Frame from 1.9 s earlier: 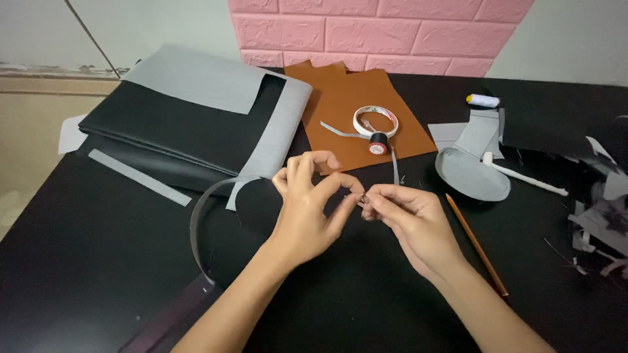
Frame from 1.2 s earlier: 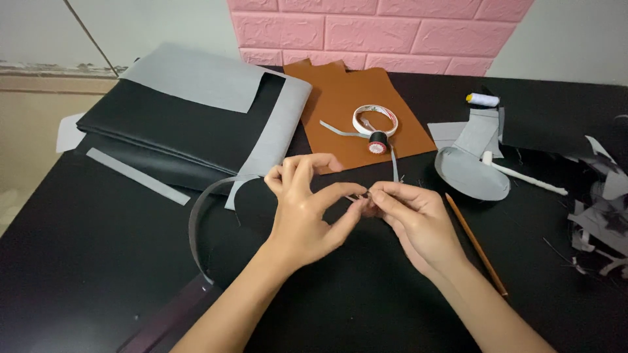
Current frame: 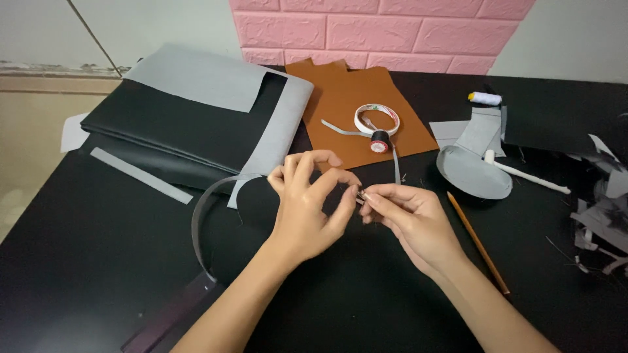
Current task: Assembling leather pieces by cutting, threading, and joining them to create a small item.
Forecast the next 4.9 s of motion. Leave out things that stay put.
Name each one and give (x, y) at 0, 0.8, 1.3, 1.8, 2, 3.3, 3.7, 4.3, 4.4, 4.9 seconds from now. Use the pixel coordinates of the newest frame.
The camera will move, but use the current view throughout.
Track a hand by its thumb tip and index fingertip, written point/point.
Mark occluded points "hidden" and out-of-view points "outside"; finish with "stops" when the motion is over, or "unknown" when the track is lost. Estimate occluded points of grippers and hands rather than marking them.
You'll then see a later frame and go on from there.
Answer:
sewing needle with black thread: (361, 194) (380, 192) (379, 187) (379, 187) (380, 185) (373, 185) stops
left hand: (354, 186)/(353, 188) (381, 206)/(378, 201) (383, 211)/(383, 209) (384, 215)/(385, 210) (383, 215)/(382, 201) (365, 190)/(372, 179) (372, 196)/(374, 179) stops
right hand: (372, 199)/(360, 192) (384, 188)/(371, 180) (385, 187)/(373, 183) (383, 188)/(371, 185) (384, 187)/(372, 184) (377, 194)/(365, 186) stops

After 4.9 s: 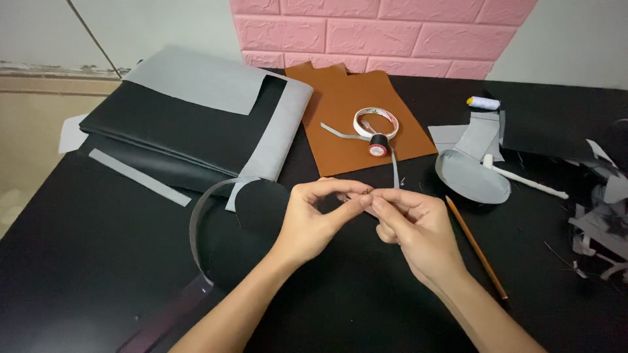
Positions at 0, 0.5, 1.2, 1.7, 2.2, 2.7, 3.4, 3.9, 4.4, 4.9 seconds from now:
sewing needle with black thread: (370, 194) (367, 197) (360, 196) (363, 196) (359, 198) (361, 200) (398, 197) hidden hidden hidden
left hand: (372, 203)/(371, 187) (366, 196)/(368, 191) (350, 179)/(365, 178) (364, 190)/(372, 182) (361, 187)/(365, 179) (324, 162)/(330, 152) (395, 236)/(380, 221) (372, 203)/(369, 188) (365, 201)/(368, 196) (374, 224)/(382, 215)
right hand: (373, 202)/(362, 193) (368, 207)/(358, 195) (369, 204)/(358, 193) (370, 205)/(359, 193) (370, 208)/(355, 200) (371, 208)/(357, 203) (419, 180)/(412, 159) (423, 172)/(395, 162) (416, 178)/(384, 157) (429, 170)/(391, 155)

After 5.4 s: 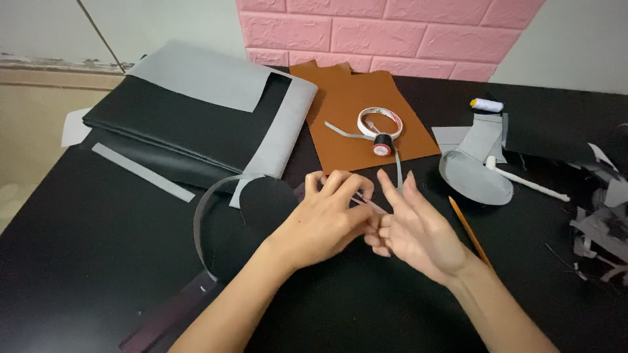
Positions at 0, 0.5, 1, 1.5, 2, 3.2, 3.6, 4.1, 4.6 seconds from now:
black heart-shaped leather bag with strap: (256, 227) (256, 227) (256, 227) (256, 227) (256, 227) (378, 225) (376, 205) (372, 187) (390, 172)
sewing needle with black thread: hidden (366, 189) (372, 191) (383, 189) (402, 179) hidden hidden (379, 187) (389, 191)
left hand: (366, 229)/(363, 223) (370, 189)/(373, 197) (377, 192)/(383, 199) (373, 206)/(378, 196) (373, 219)/(374, 218) (356, 197)/(360, 192) (350, 182)/(342, 179) (355, 177)/(358, 174) (376, 195)/(367, 200)
right hand: (411, 181)/(379, 174) (364, 204)/(361, 179) (378, 193)/(371, 189) (386, 183)/(378, 187) (400, 183)/(398, 185) (441, 175)/(425, 158) (451, 178)/(439, 161) (385, 200)/(374, 192) (397, 203)/(390, 188)

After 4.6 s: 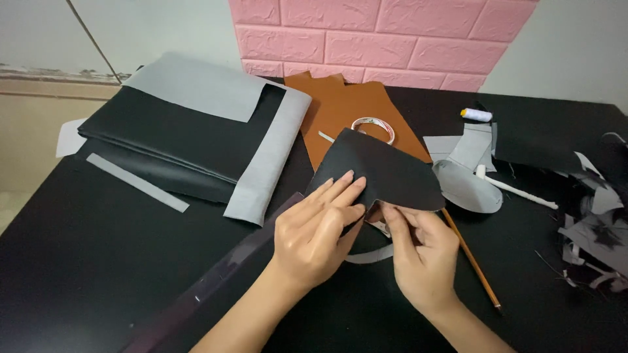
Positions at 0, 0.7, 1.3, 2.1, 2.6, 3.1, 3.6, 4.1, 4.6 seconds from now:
black heart-shaped leather bag with strap: (378, 186) (369, 232) (370, 234) (371, 221) (381, 193) (369, 183) (382, 188) (355, 185) (367, 241)
left hand: (366, 208)/(356, 214) (363, 198)/(369, 200) (362, 202)/(365, 206) (364, 203)/(368, 204) (366, 206)/(375, 207) (357, 204)/(363, 213) (357, 204)/(377, 189) (324, 181)/(342, 169) (357, 203)/(358, 197)
right hand: (387, 214)/(380, 200) (386, 214)/(375, 204) (386, 218)/(377, 209) (389, 209)/(378, 204) (389, 209)/(378, 217) (378, 214)/(366, 205) (388, 203)/(381, 208) (397, 197)/(384, 192) (381, 200)/(369, 195)

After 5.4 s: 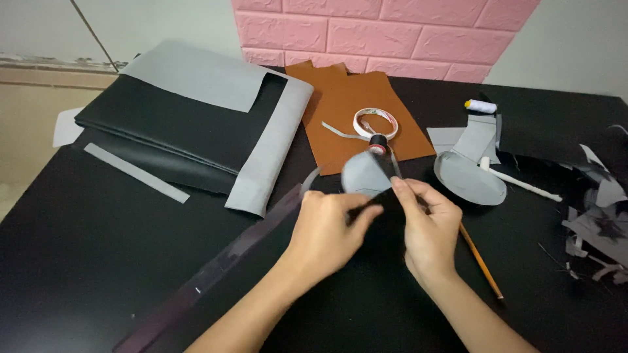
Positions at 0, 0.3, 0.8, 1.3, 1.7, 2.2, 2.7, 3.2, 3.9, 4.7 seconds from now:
black heart-shaped leather bag with strap: (381, 211) (377, 222) (380, 220) (363, 204) (363, 212) (361, 224) (363, 226) (366, 224) (361, 216) (348, 225)
sewing needle with black thread: hidden hidden (387, 173) (429, 186) (424, 182) (401, 179) (373, 196) (374, 198) (373, 199) (357, 199)
left hand: (376, 214)/(372, 215) (362, 190)/(370, 197) (362, 186)/(367, 195) (340, 173)/(347, 180) (350, 180)/(342, 194) (356, 202)/(360, 181) (362, 196)/(365, 187) (361, 193)/(365, 187) (359, 203)/(358, 181) (338, 201)/(340, 196)
right hand: (391, 180)/(388, 184) (401, 193)/(399, 196) (437, 194)/(427, 203) (433, 183)/(417, 158) (428, 191)/(446, 180) (405, 188)/(405, 179) (383, 205)/(378, 200) (385, 209)/(380, 202) (381, 210)/(373, 204) (367, 208)/(359, 203)

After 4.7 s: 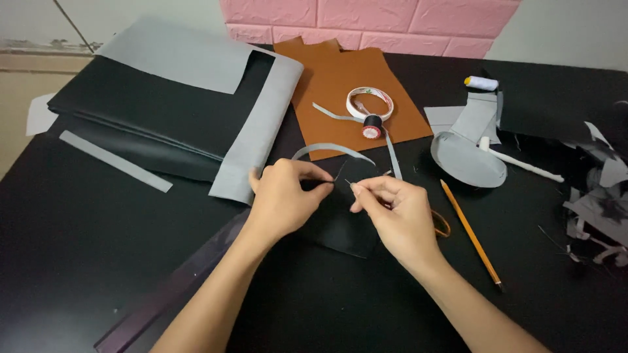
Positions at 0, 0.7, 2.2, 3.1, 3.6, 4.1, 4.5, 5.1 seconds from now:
black heart-shaped leather bag with strap: (339, 211) (353, 196) (351, 202) (358, 152) (327, 181) (346, 215) (347, 224) (344, 234)
sewing needle with black thread: (348, 182) (359, 175) (357, 181) (362, 182) (365, 182) (371, 191) (359, 196) (361, 204)
left hand: (328, 185)/(331, 180) (345, 176)/(350, 171) (348, 183)/(350, 173) (370, 189)/(359, 192) (217, 135)/(192, 79) (328, 183)/(335, 145) (343, 189)/(335, 196) (361, 200)/(356, 188)
right hand: (359, 192)/(351, 187) (366, 181)/(361, 177) (366, 189)/(357, 183) (374, 191)/(362, 181) (372, 184)/(363, 185) (368, 187)/(362, 192) (366, 191)/(362, 193) (364, 182)/(362, 193)

